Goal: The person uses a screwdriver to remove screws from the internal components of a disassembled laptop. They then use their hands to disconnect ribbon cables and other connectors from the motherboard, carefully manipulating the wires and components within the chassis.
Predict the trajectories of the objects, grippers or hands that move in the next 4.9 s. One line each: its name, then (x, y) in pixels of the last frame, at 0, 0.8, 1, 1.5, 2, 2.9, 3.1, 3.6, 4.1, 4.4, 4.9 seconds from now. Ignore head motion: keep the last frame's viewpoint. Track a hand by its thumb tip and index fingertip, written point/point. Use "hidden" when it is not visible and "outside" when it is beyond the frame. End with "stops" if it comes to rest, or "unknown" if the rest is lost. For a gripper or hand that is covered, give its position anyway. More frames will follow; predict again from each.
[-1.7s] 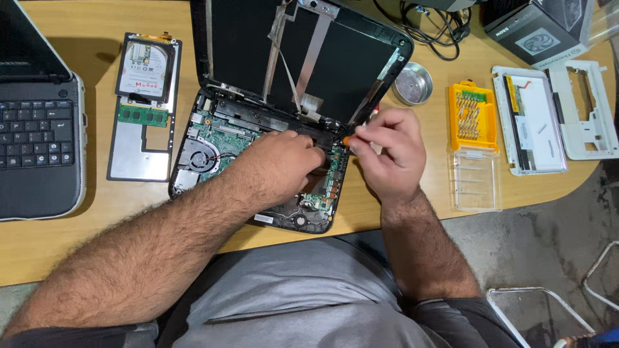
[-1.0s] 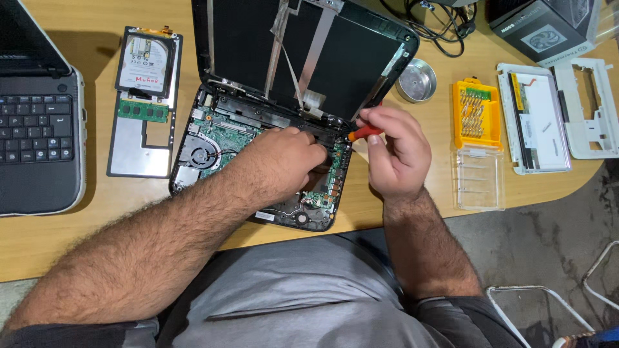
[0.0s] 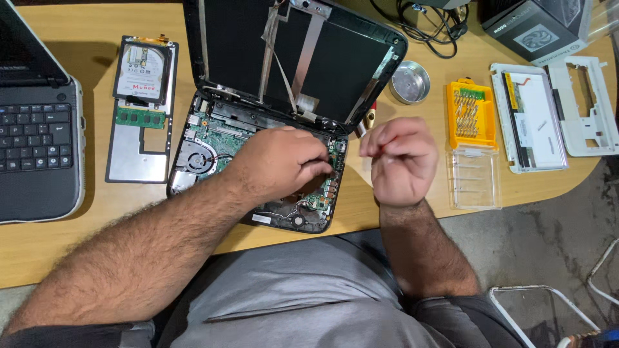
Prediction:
red and orange screwdriver: (379, 153) (393, 168) (396, 171) (397, 174) (398, 178) (391, 158) (390, 154) (370, 150) (374, 150) (377, 151) (335, 199)
left hand: (331, 166)/(324, 161) (330, 173)/(326, 172) (313, 176)/(312, 165) (295, 193)/(302, 189) (295, 199)/(300, 191) (297, 199)/(301, 190) (306, 202)/(304, 191) (318, 211)/(312, 194) (321, 207)/(314, 189) (300, 191)/(310, 185) (296, 203)/(298, 186)
right hand: (385, 152)/(390, 150) (326, 168)/(325, 168) (400, 133)/(396, 134) (412, 135)/(410, 131) (384, 179)/(390, 169) (358, 173)/(368, 181) (386, 152)/(380, 142) (374, 152)/(363, 139) (338, 177)/(336, 169) (373, 161)/(373, 134) (346, 200)/(347, 175)

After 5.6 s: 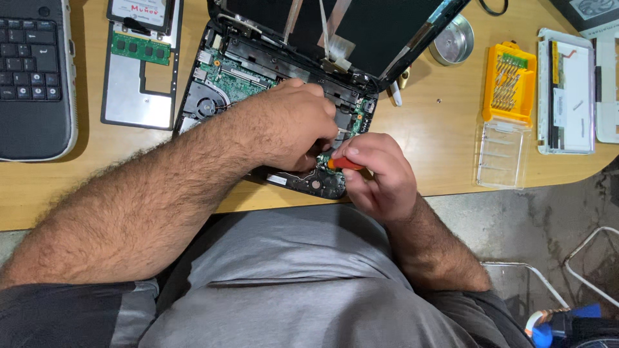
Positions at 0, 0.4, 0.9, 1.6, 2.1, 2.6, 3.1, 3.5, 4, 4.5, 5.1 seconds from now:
red and orange screwdriver: (342, 163) (341, 165) (337, 167) (329, 169) (329, 165) (333, 164) (336, 164) (340, 163) (328, 165) (336, 165) (341, 161)
left hand: (312, 161)/(318, 147) (315, 162)/(320, 147) (316, 160)/(320, 146) (314, 162)/(319, 147) (317, 169)/(320, 152) (332, 192)/(333, 167) (330, 187)/(327, 163) (328, 180)/(324, 161) (327, 182)/(326, 159) (311, 160)/(313, 152) (312, 169)/(316, 158)
right hand: (345, 169)/(349, 150) (344, 169)/(347, 153) (339, 171)/(339, 154) (352, 176)/(335, 167) (352, 173)/(333, 163) (332, 184)/(328, 170) (333, 182)/(329, 172) (327, 183)/(330, 174) (328, 182)/(328, 163) (344, 169)/(333, 154) (352, 163)/(352, 150)

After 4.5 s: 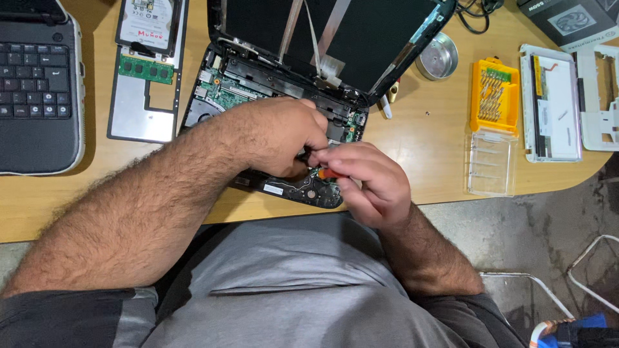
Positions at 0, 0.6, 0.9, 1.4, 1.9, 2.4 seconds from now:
right hand: (336, 178)/(325, 164) (344, 173)/(344, 160) (337, 176)/(334, 165) (339, 177)/(328, 171) (339, 177)/(327, 173) (334, 185)/(323, 180)

